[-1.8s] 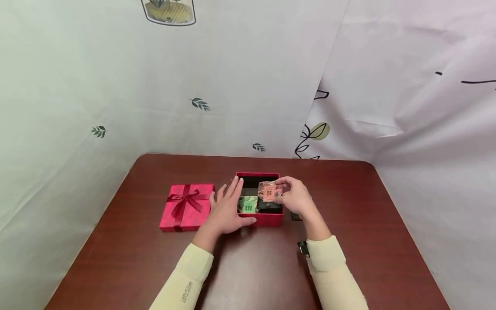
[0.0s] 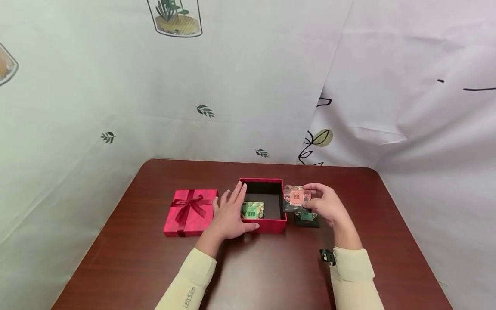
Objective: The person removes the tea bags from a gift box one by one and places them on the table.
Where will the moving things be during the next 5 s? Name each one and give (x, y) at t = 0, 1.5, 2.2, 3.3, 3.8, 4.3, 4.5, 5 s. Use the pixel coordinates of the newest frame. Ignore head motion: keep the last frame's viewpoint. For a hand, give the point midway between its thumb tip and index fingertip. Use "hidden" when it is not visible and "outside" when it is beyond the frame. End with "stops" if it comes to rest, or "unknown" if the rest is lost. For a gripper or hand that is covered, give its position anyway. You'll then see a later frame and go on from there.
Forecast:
orange-labelled tea bag packet: (297, 198) (314, 200) (323, 204) (328, 209) stops
right hand: (301, 197) (322, 201) (331, 203) (339, 209) (340, 212) stops

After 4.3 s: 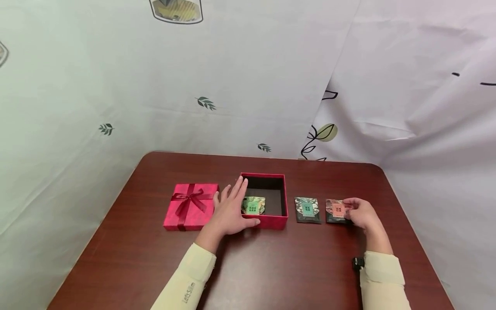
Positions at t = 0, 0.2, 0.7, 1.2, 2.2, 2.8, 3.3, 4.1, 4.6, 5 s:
right hand: (345, 212) (345, 212) (345, 212) (346, 211) (332, 193) (320, 187) (312, 185) (291, 185) (271, 191) (264, 196)

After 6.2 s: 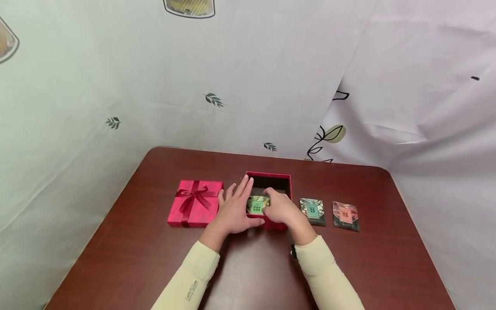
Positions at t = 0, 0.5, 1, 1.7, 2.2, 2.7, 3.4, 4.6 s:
light green tea bag packet: (258, 206) (258, 206) (257, 205) (256, 205) (255, 204) (255, 204) (257, 201) (272, 196)
right hand: (259, 203) (258, 204) (256, 204) (255, 203) (253, 205) (254, 204) (257, 198) (273, 191)

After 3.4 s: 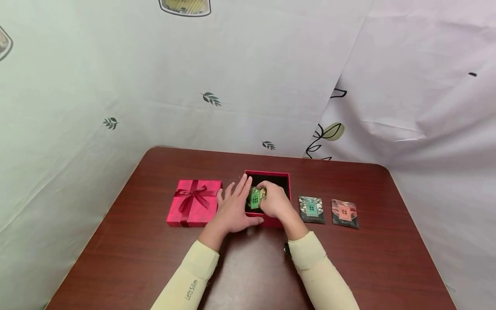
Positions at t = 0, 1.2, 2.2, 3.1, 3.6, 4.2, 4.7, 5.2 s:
light green tea bag packet: (256, 200) (271, 195) (282, 195) (290, 195) (294, 195) (303, 196) (311, 197) (321, 200)
right hand: (256, 197) (272, 190) (284, 190) (293, 191) (298, 192) (307, 193) (315, 194) (327, 197)

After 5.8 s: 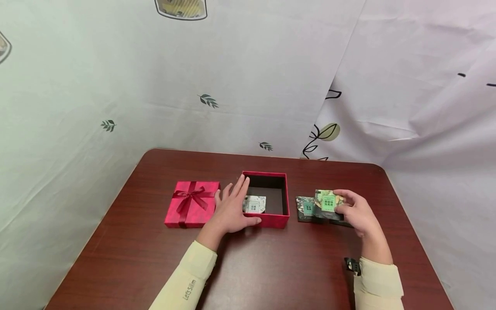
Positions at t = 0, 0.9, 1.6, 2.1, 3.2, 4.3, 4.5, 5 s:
light green tea bag packet: (329, 204) (340, 208) (354, 213) (363, 214) (372, 216) stops
right hand: (334, 201) (348, 204) (363, 210) (372, 212) (383, 215) stops

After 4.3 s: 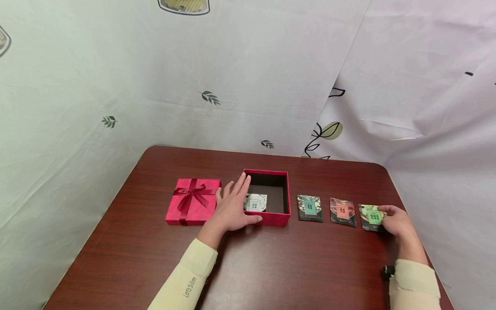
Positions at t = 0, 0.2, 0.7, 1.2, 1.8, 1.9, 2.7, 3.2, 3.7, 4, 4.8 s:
right hand: (385, 217) (385, 217) (385, 217) (386, 213) (380, 205) (379, 204) (360, 196) (340, 193) (328, 189) (317, 188) (301, 189)

